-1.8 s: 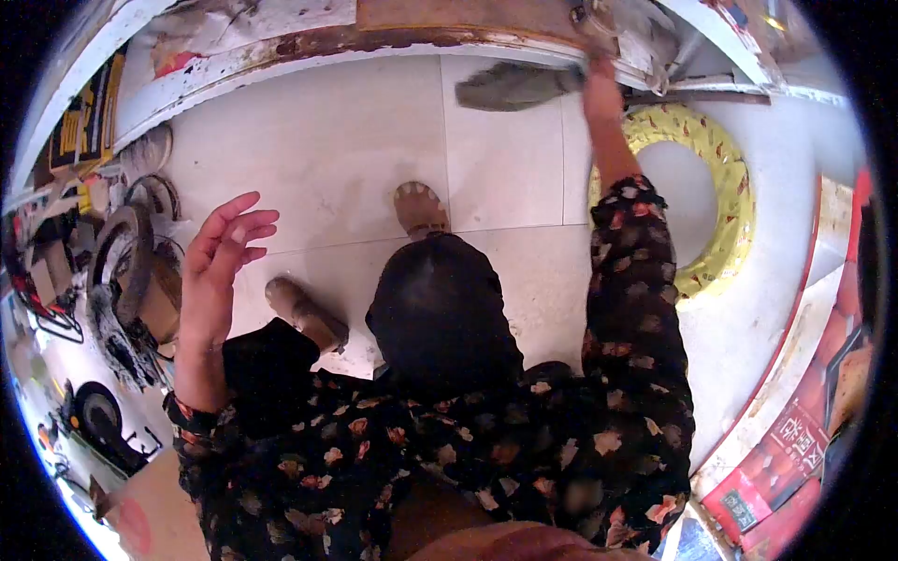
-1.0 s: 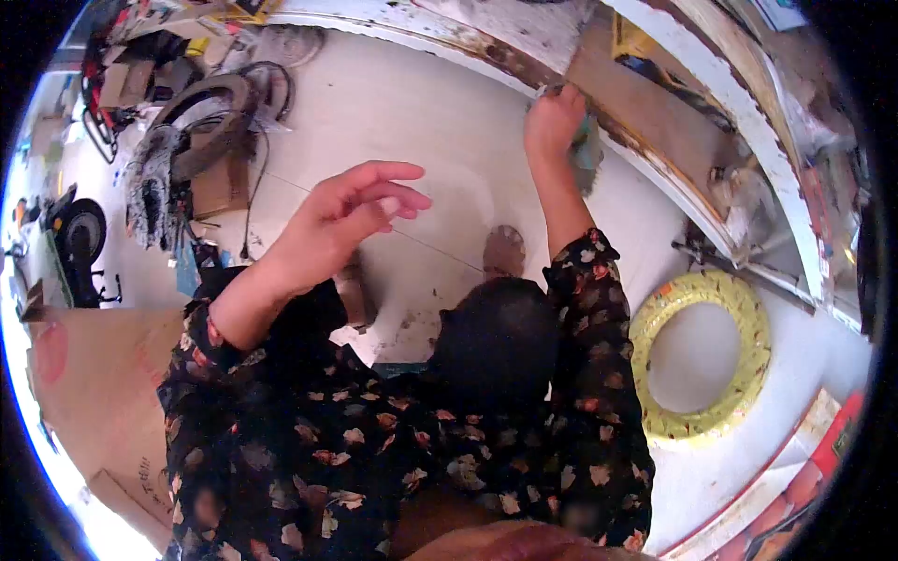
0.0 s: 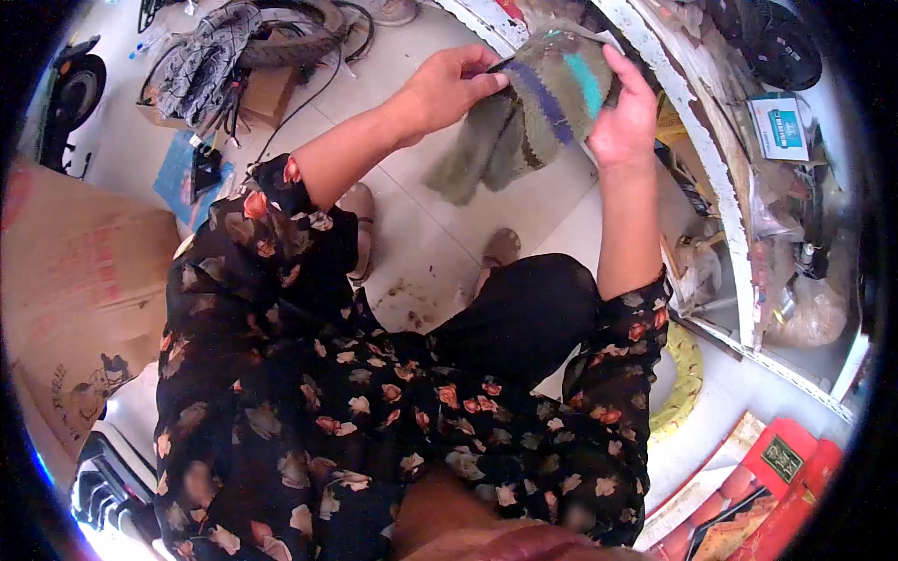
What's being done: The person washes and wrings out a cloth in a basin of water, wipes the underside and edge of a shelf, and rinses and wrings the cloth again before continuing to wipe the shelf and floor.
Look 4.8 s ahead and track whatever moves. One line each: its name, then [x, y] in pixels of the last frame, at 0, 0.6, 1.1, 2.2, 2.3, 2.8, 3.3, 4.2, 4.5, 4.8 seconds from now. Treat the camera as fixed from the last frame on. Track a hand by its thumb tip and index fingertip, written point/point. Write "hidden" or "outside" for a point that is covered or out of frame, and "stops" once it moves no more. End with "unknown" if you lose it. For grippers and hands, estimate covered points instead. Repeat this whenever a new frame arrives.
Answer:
olive green striped cloth: [533, 105] [525, 77] [441, 164] [583, 166] [580, 155] [552, 130] [541, 134] [540, 108] stops
left hand: [503, 84]/[501, 75] [513, 137]/[488, 79] [454, 62]/[451, 56] [488, 133]/[510, 114] [486, 141]/[511, 121] [511, 161]/[533, 142] [512, 168]/[537, 151] [474, 157]/[497, 131] [500, 161]/[524, 139] [479, 148]/[502, 121]
right hand: [608, 49]/[585, 35] [620, 40]/[581, 26] [537, 103]/[533, 99] [609, 149]/[613, 146] [600, 135]/[602, 133] [598, 135]/[599, 129] [559, 89]/[559, 83] [573, 93]/[571, 88] [553, 62]/[551, 60] [571, 91]/[568, 88]

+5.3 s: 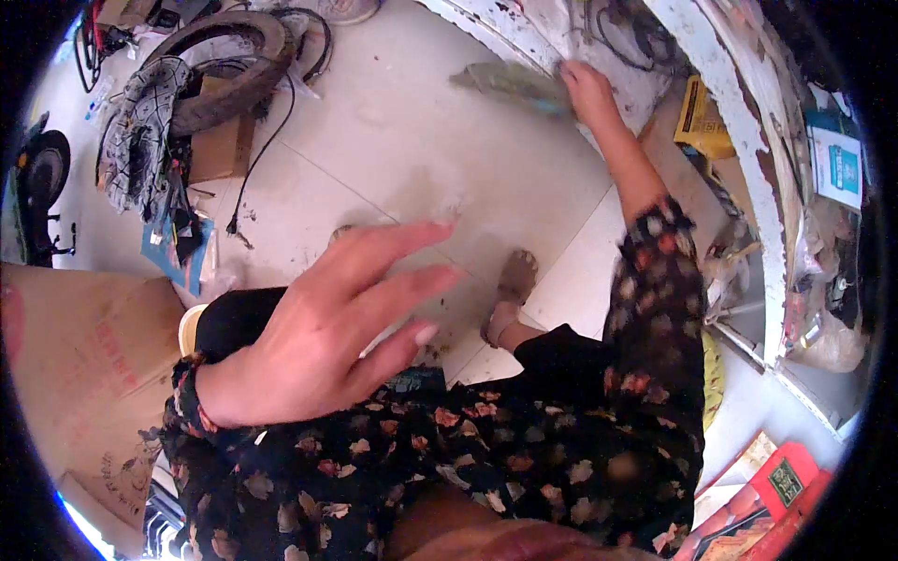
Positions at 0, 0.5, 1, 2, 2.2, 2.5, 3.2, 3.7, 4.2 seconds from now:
olive green striped cloth: [519, 87] [477, 66] [512, 78] [516, 78] [514, 75] [514, 74] [479, 157] [427, 369] [486, 243]
left hand: [416, 331]/[448, 275] [400, 319]/[428, 264] [372, 327]/[403, 268] [355, 328]/[382, 274] [374, 334]/[407, 278] [390, 342]/[427, 284] [381, 276]/[377, 211] [390, 359]/[370, 295] [74, 391]/[57, 351]
right hand: [567, 74]/[563, 68] outside [492, 16]/[488, 14] [534, 43]/[533, 40] [527, 20]/[524, 16] [526, 35]/[523, 32] [576, 79]/[559, 48] [557, 405]/[544, 343] [569, 187]/[566, 130]

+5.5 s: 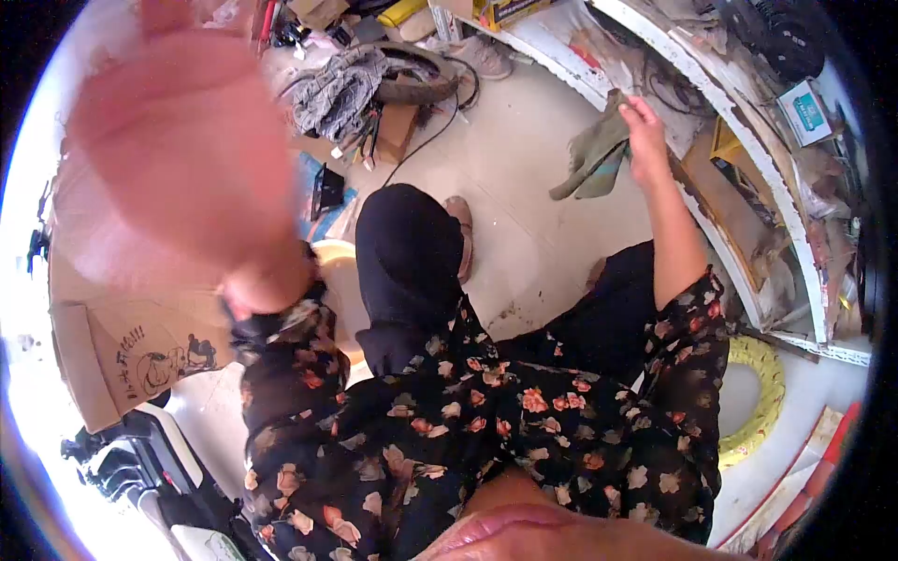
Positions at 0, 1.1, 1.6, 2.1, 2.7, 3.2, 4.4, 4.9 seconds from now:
olive green striped cloth: [598, 151] [571, 140] [564, 160] [557, 96] [604, 119] [588, 84] [551, 97] [581, 107]
left hand: [184, 33]/outside [557, 125]/[546, 137] [540, 105]/[541, 116] [559, 46]/[553, 57] [600, 100]/[594, 95] [587, 89]/[580, 83] [556, 60]/[553, 57] [576, 74]/[571, 70]
right hand: [621, 106]/[618, 99] [614, 114]/[614, 108] [614, 135]/[618, 128] [609, 230]/[613, 221] [638, 211]/[631, 192] [630, 216]/[618, 198] stops

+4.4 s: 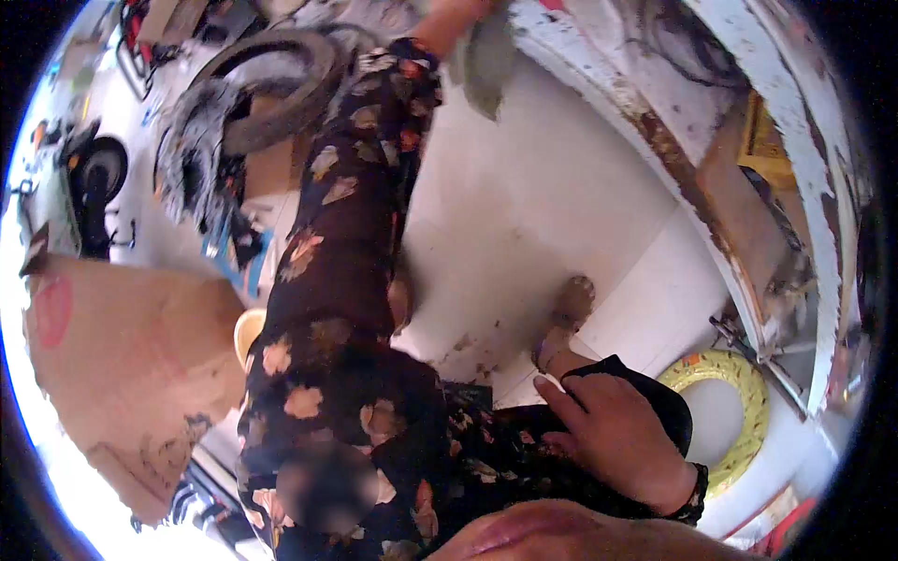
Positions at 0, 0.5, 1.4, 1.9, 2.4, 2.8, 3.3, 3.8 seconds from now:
olive green striped cloth: [487, 59] [536, 75] [529, 64] [616, 101] [511, 45] [463, 13] [501, 18] [470, 10]
left hand: outside [522, 22]/[514, 14] [512, 13]/[508, 3] [616, 119]/[610, 107] [493, 6]/[486, 2] outside outside [551, 25]/[550, 23]
right hand: [550, 443]/[549, 384] [542, 440]/[539, 387] [570, 444]/[557, 410] [542, 469]/[528, 435] [550, 432]/[551, 379] [561, 390]/[560, 334] [538, 381]/[532, 323] [550, 405]/[545, 347]

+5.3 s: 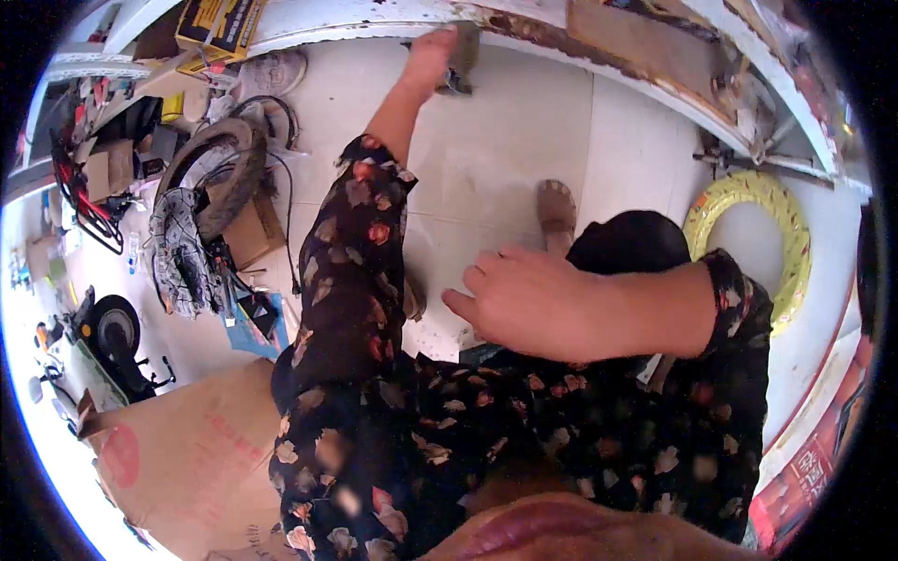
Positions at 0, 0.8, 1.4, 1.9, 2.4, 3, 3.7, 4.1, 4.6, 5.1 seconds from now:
olive green striped cloth: [459, 59] [415, 120] [460, 45] [451, 73] [457, 68] [447, 69] [458, 70] [445, 84] [442, 87] [447, 81]
left hand: [452, 34]/[460, 36] [409, 65]/[402, 54] [458, 28]/[457, 23] [455, 27]/[453, 25] [447, 31]/[446, 30] [447, 15]/[446, 15] [453, 25]/[450, 25] [444, 6]/outside [451, 20]/[449, 13] [451, 24]/[450, 20]
right hand: [486, 313]/[473, 295] [513, 347]/[511, 332] [518, 335]/[516, 318] [529, 343]/[532, 325] [526, 349]/[531, 332] [522, 352]/[530, 336] [544, 316]/[552, 298] [561, 285]/[555, 273] [559, 341]/[555, 326] [600, 210]/[590, 241]

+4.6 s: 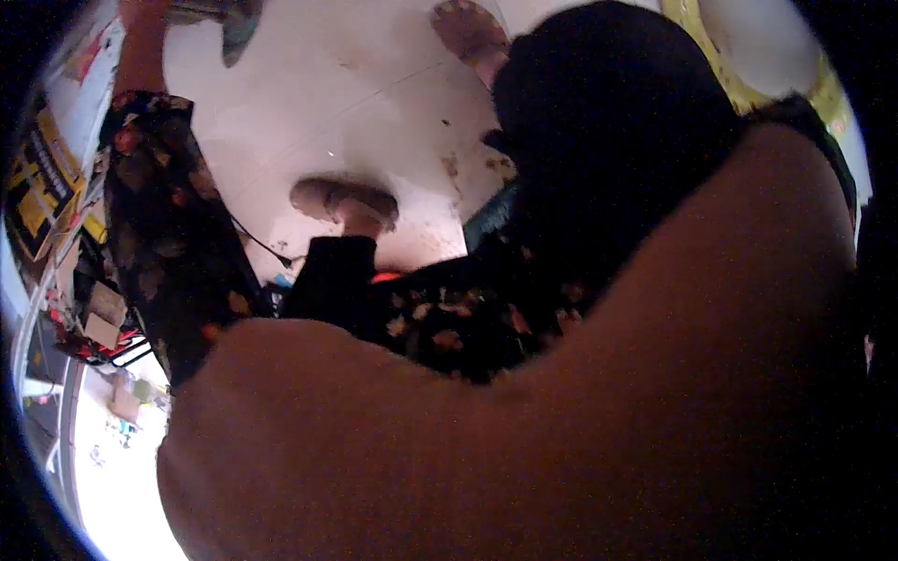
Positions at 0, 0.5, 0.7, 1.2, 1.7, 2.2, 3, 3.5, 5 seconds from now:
olive green striped cloth: [232, 20] [234, 9] [218, 9] [221, 5] [221, 7] [220, 6] [222, 7] [221, 2] outside
right hand: [311, 474]/[332, 416] [102, 424]/[190, 375] [56, 336]/[131, 305] [76, 490]/[102, 438] unknown

